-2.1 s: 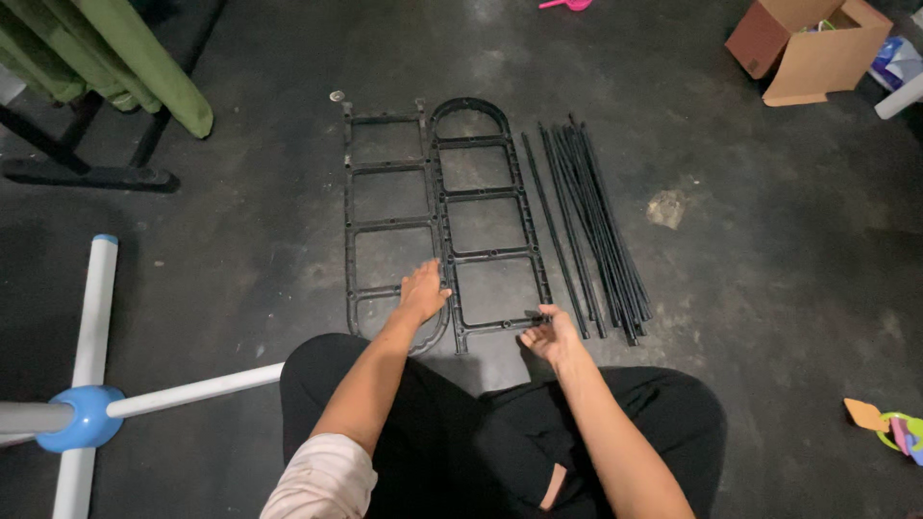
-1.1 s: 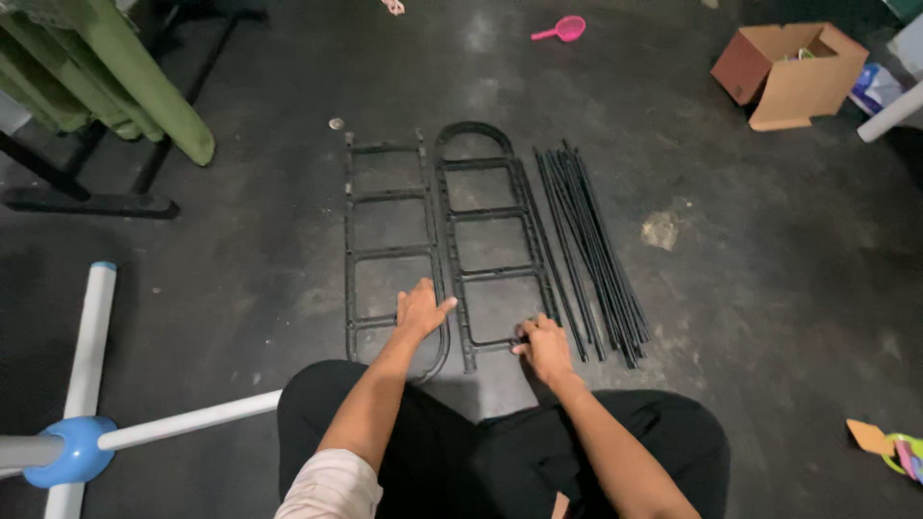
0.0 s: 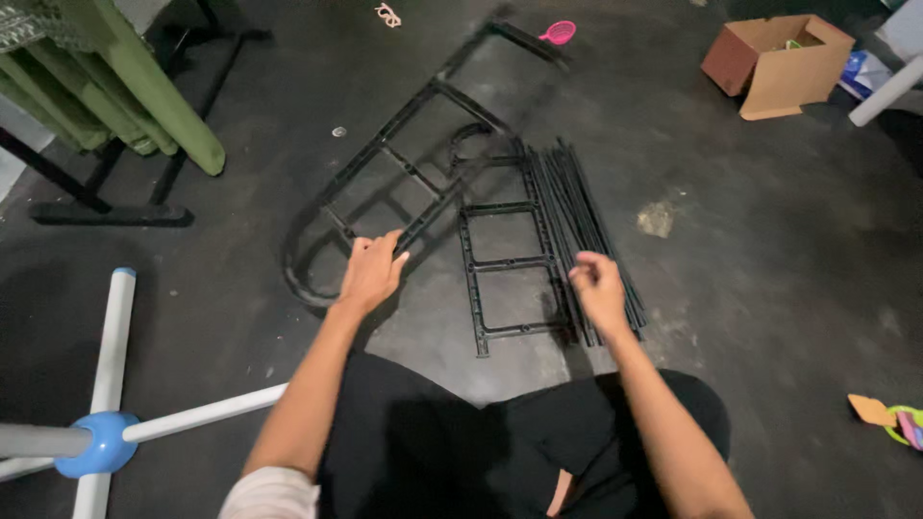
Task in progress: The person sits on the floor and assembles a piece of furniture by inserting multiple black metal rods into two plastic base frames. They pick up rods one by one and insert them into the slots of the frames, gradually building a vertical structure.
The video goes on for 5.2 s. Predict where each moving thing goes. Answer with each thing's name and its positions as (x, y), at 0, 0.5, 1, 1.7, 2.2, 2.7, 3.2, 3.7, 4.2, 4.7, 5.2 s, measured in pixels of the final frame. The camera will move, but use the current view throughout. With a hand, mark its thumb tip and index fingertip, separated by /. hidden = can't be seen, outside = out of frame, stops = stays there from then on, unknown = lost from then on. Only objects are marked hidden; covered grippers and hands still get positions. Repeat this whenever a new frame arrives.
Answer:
black plastic ladder-shaped frame: (418, 161) (444, 199) (470, 228) (437, 163) (410, 172) (401, 215) (410, 220) (422, 221) (413, 230) stops
left hand: (405, 257)/(399, 233) (388, 283)/(394, 262) (360, 277)/(383, 253) (490, 270)/(454, 246) (383, 248)/(367, 220) (372, 256)/(362, 236) (381, 274)/(363, 250) (411, 273)/(409, 248) (463, 325)/(464, 293) (463, 318)/(457, 298) (461, 313)/(457, 303)
right hand: (576, 273)/(581, 259) (598, 268)/(615, 208) (593, 299)/(615, 283) (487, 293)/(494, 276) (491, 293)/(502, 275) (455, 336)/(458, 307) (465, 340)/(466, 317) (572, 316)/(576, 297) (560, 330)/(574, 317) (552, 343)/(567, 325) (565, 324)/(575, 311)

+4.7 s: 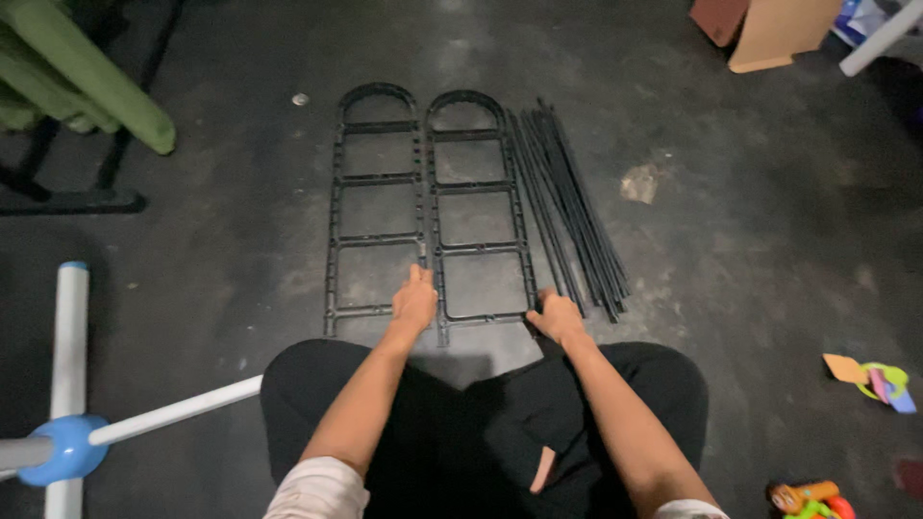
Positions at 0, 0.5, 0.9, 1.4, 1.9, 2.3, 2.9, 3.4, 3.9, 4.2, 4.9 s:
black plastic ladder-shaped frame: (378, 206) (378, 206) (362, 194) (356, 184) (353, 183) (346, 187) stops
black metal rod: hidden (534, 202) (538, 205) (538, 201) (536, 200) (535, 203) (486, 197) (500, 193) (480, 161) (495, 167) (479, 168)
left hand: (436, 292)/(429, 271) (434, 287)/(429, 277) (398, 288)/(401, 267) (392, 281)/(379, 252) (388, 272)/(374, 250) (432, 278)/(419, 263) (435, 311)/(436, 286) (438, 317)/(443, 296) (443, 273)/(448, 266) (452, 273)/(456, 263) (458, 281)/(463, 264)
right hand: (528, 313)/(544, 294) (540, 293)/(551, 279) (555, 284)/(567, 275) (557, 285)/(569, 271) (559, 288)/(569, 271) (552, 275)/(550, 270) (468, 291)/(468, 275) (456, 303)/(454, 288) (450, 310)/(450, 286) (456, 309)/(451, 294) (449, 308)/(459, 300)

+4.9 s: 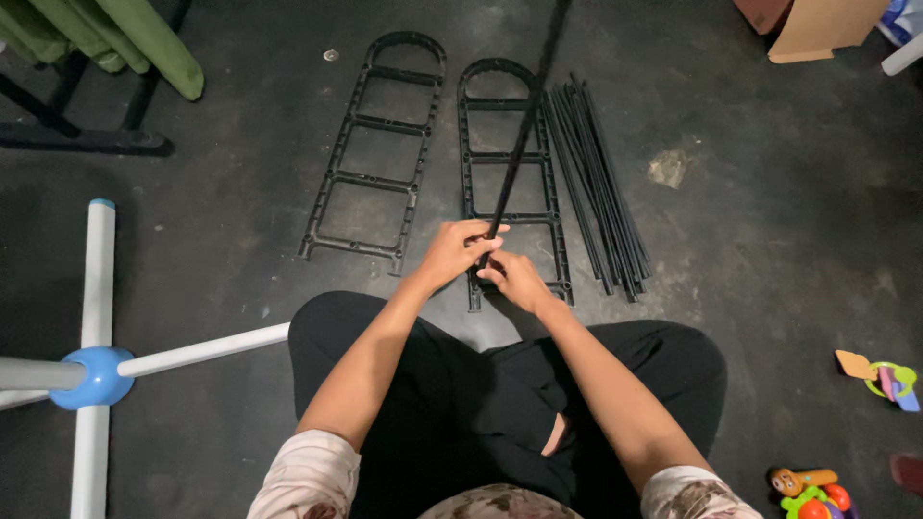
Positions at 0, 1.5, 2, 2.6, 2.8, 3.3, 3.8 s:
black metal rod: (525, 133) (525, 164) (515, 174) (515, 164) (516, 162) (508, 171) (523, 179)
left hand: (496, 243)/(502, 227) (532, 215)/(539, 213) (506, 197)/(502, 227) (501, 197)/(498, 226) (499, 197)/(498, 227) (496, 194)/(493, 225) (509, 244)/(512, 247)
right hand: (481, 272)/(490, 266) (484, 279)/(486, 269) (490, 284)/(490, 269) (564, 35)/(532, 92) (560, 48)/(529, 98) (565, 58)/(516, 95) (570, 242)/(576, 237)

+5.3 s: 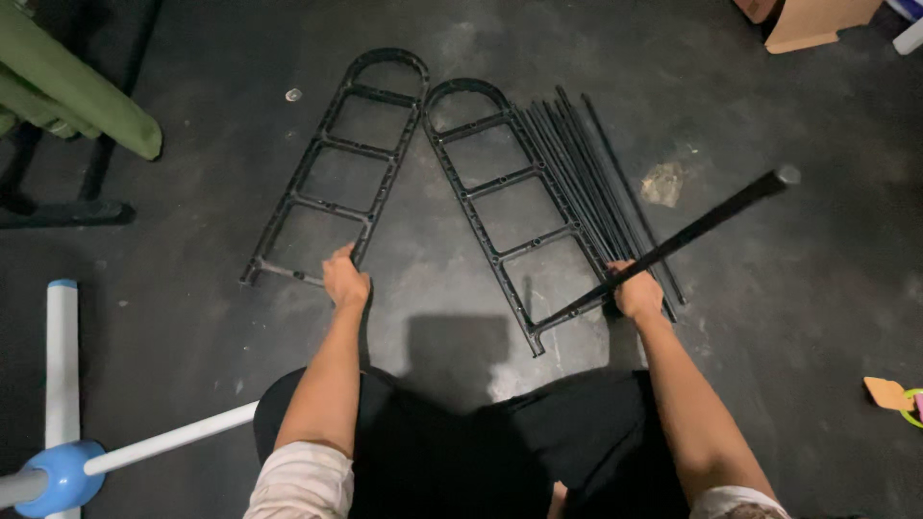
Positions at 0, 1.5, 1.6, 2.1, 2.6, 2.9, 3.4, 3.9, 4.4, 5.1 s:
black plastic ladder-shaped frame: (343, 173) (313, 179) (313, 179) (313, 179) (313, 179) (326, 170) (338, 160) (396, 157) (410, 175) (418, 176)
black plastic ladder-shaped frame: (516, 206) (457, 246) (435, 261) (425, 285) (430, 282) (429, 271) (421, 292) (424, 279) (425, 279) (438, 265)
black metal rod: (656, 255) (726, 251) (724, 239) (754, 200) (754, 204) (753, 207) (741, 182) (746, 178) (732, 186) (757, 197)
left hand: (359, 276)/(350, 246) (367, 279)/(341, 235) (373, 287)/(363, 238) (381, 347)/(381, 326) (378, 245)/(372, 238) (369, 210)/(348, 207) (369, 220)/(367, 206) (386, 219)/(398, 202) (350, 224)/(366, 209) (482, 281)/(484, 254)
right hand: (619, 282)/(610, 266) (581, 355)/(566, 327) (585, 348)/(566, 328) (603, 326)/(581, 314) (599, 310)/(582, 302) (597, 305)/(581, 298) (602, 303)/(576, 294) (593, 306)/(577, 291) (599, 308)/(576, 296) (598, 316)/(590, 300)

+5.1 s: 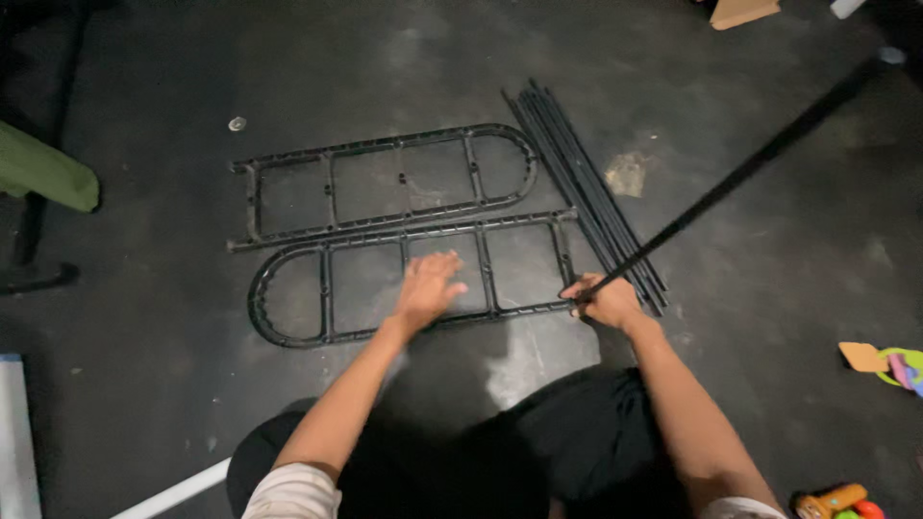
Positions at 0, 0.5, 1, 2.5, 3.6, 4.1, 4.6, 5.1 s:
black plastic ladder-shaped frame: (415, 280) (418, 282) (419, 283) (409, 302) stops
black metal rod: (721, 187) (718, 228) stops
black metal rod: hidden hidden (579, 200) (681, 125) (584, 128) (621, 142) (654, 148) (642, 143)
left hand: (462, 290)/(461, 263) (486, 325)/(504, 308) (490, 325)/(504, 306) (450, 344)/(452, 323) (554, 255)/(555, 226) (596, 239)/(590, 216) (615, 235)/(612, 215) (608, 239)/(604, 231)
right hand: (580, 313)/(571, 297) (626, 285)/(636, 272) (627, 279)/(630, 280) (631, 262)/(639, 240) (570, 263)/(568, 245) (575, 269)/(571, 246) (574, 277)/(573, 264) (566, 271)/(576, 267)

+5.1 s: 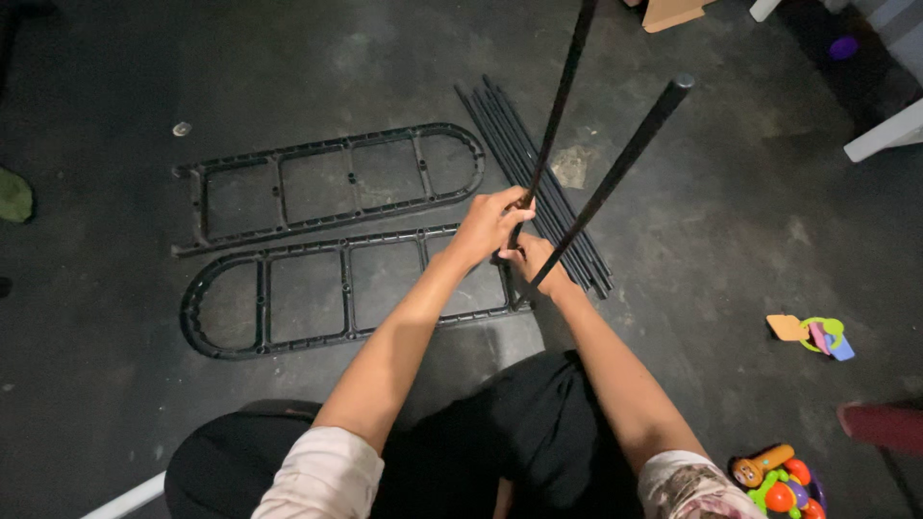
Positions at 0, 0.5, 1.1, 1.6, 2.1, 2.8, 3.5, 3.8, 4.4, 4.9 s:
black plastic ladder-shaped frame: (356, 290) (356, 285) (350, 275) (357, 276) (354, 260) (353, 260) (364, 264) (352, 269) (357, 288) (357, 288)
black metal rod: (552, 125) (571, 123) (570, 125) (539, 92) (571, 139) (564, 88) (525, 133) (557, 122) (550, 131) (534, 129)
left hand: (529, 216)/(526, 209) (572, 79)/(609, 93) (585, 82)/(578, 125) (540, 59)/(541, 106) (584, 116)/(576, 153) (573, 51)/(571, 98) (524, 108)/(530, 144) (561, 98)/(558, 136) (556, 88)/(560, 133) (484, 170)/(509, 170)
right hand: (503, 253)/(514, 250) (502, 247)/(509, 244) (505, 245)/(504, 241) (494, 195)/(496, 205) (502, 205)/(502, 189) (504, 197)/(504, 208) (497, 204)/(503, 213) (498, 207)/(502, 206) (517, 248)/(529, 222) (561, 279)/(576, 265)

